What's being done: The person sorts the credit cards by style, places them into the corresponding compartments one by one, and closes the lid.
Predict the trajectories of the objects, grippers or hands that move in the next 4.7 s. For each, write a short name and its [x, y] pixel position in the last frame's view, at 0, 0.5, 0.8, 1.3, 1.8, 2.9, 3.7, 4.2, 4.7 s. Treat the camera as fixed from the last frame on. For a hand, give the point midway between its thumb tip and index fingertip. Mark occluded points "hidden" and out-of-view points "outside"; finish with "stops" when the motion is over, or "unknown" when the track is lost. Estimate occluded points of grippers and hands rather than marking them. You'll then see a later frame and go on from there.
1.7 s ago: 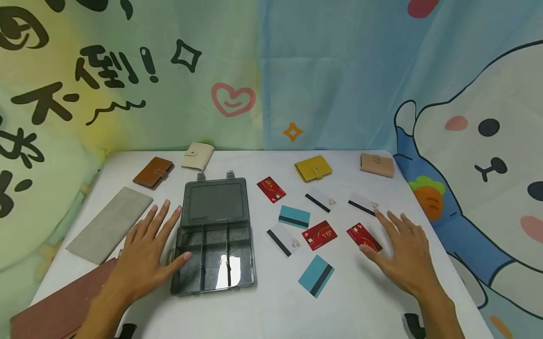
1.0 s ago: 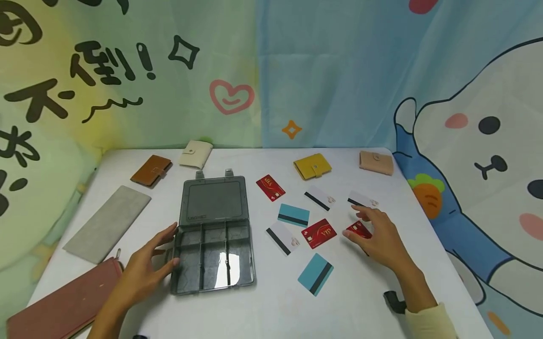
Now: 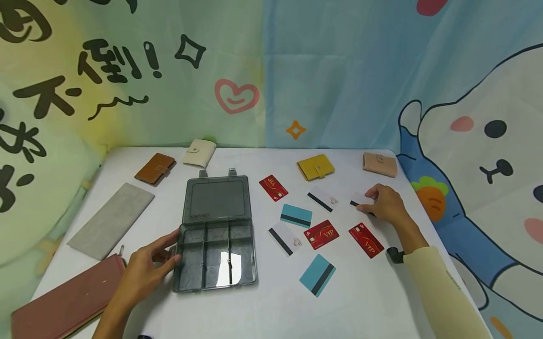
white card with black stripe: [362, 202] [342, 198] [312, 208] [252, 248] [242, 262] stops
red VIP card: [367, 240] [367, 240] [367, 240] [367, 240] [367, 240] hidden [361, 234] [338, 229] [271, 249]
right hand: [366, 201] [348, 188] [318, 197] [263, 232] [251, 246] [341, 234] [365, 231] [344, 215] [280, 234]

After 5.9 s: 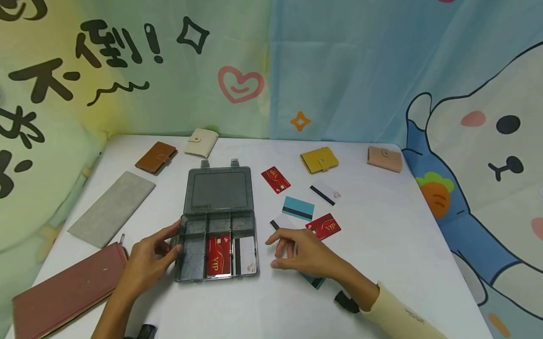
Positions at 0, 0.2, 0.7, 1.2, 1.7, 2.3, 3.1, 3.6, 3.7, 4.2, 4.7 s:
blue card with black stripe: [316, 280] [316, 280] [317, 268] [312, 263] [294, 252] [226, 250] [193, 258] stops
right hand: [276, 252] [299, 256] [318, 266] [315, 262] [298, 239] [240, 232] [233, 230] [302, 191] [312, 188] [331, 189] [327, 184]

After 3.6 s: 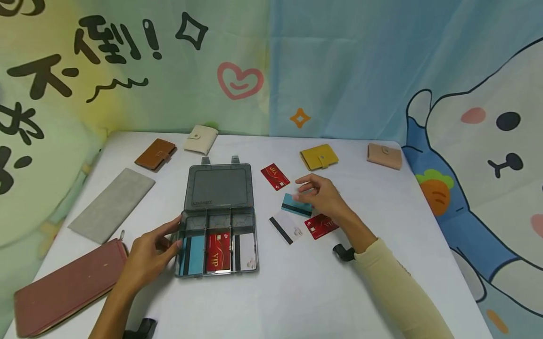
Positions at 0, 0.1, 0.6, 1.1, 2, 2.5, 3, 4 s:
white card with black stripe: [324, 189] [324, 189] [323, 189] [317, 188] [249, 240] [245, 252] stops
white card with black stripe: [286, 227] [286, 227] [286, 227] [286, 227] hidden hidden [284, 227] [280, 238]
right hand: [301, 188] [312, 185] [330, 187] [326, 182] [260, 228] [270, 227] [289, 219] [281, 221]

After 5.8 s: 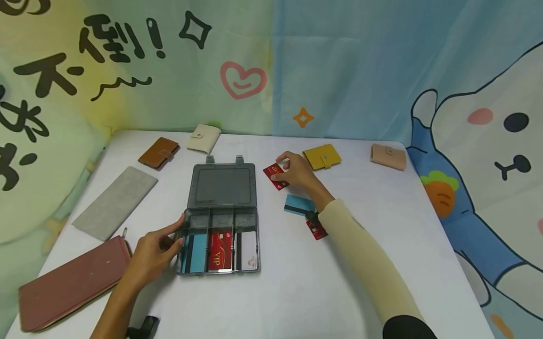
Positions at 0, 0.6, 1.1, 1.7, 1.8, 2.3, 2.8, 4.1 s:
red VIP card: [277, 176] [278, 181] [257, 205] [219, 251] stops
blue card with black stripe: [299, 205] [299, 205] [299, 205] [299, 205] [299, 205] [294, 205] [297, 207] [208, 242]
right hand: [282, 168] [281, 171] [264, 191] [237, 228] [243, 223] [291, 208] [305, 205] [222, 228]

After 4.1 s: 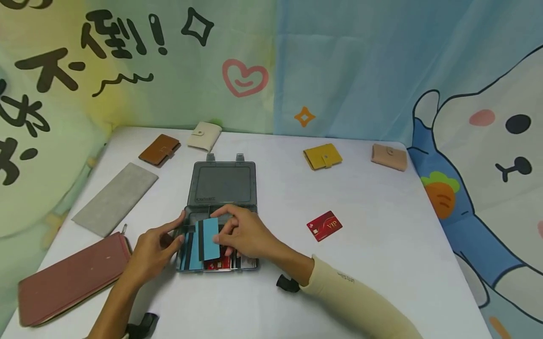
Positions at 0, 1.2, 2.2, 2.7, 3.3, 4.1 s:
blue card with black stripe: [209, 239] [194, 251] stops
red VIP card: [324, 226] [324, 226] [305, 226] [257, 246] [221, 250] [220, 250]
right hand: [222, 226] [308, 224] [306, 216] [260, 226] [235, 236] [265, 184]

